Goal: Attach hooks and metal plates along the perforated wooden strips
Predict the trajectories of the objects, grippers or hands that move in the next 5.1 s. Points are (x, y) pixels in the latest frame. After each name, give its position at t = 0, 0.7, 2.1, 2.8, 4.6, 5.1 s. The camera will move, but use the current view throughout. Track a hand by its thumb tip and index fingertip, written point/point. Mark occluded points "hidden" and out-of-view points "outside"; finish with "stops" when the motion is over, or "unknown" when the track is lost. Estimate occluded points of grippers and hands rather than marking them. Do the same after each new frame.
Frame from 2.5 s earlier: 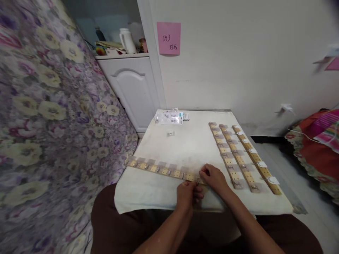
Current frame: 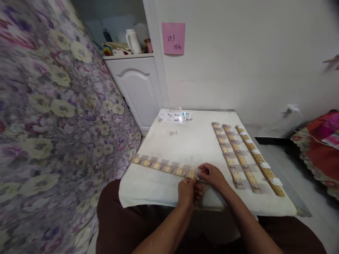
clear adhesive metal hook: (174, 133) (174, 133) (174, 133) (174, 133) (178, 151) (194, 180)
right hand: (200, 174)/(199, 169) (200, 174)/(200, 169) (200, 175)/(200, 170) (211, 168)/(208, 166) (192, 159)/(188, 160) (211, 190)/(202, 189)

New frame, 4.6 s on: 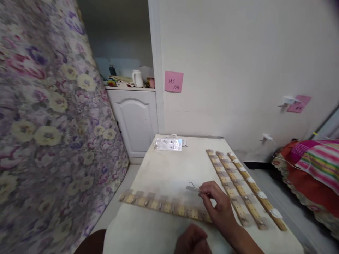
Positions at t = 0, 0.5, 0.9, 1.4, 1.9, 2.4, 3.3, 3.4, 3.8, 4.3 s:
clear adhesive metal hook: (192, 187) (211, 218) (216, 219) (229, 221) (230, 215) (222, 218) (221, 218) stops
right hand: (205, 195)/(201, 196) (230, 233)/(222, 233) (230, 219)/(220, 218) (230, 208)/(229, 208) (231, 204)/(234, 209) (224, 209)/(223, 209) (225, 212)/(220, 205) stops

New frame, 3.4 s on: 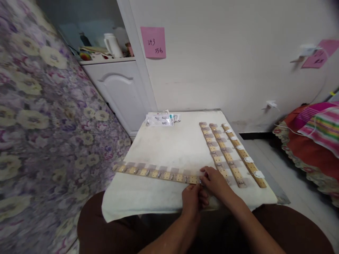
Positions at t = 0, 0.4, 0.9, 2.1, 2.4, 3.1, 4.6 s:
left hand: (200, 184)/(202, 188) (199, 185)/(201, 188) (200, 185)/(202, 189) (199, 187)/(202, 189) (199, 186)/(202, 189) (198, 198)/(201, 198) (131, 191)/(135, 192)
right hand: (204, 177)/(200, 172) (203, 177)/(200, 172) (203, 179)/(200, 173) (204, 174)/(202, 171) (203, 178)/(201, 174) (205, 174)/(203, 172) (151, 183)/(152, 174)

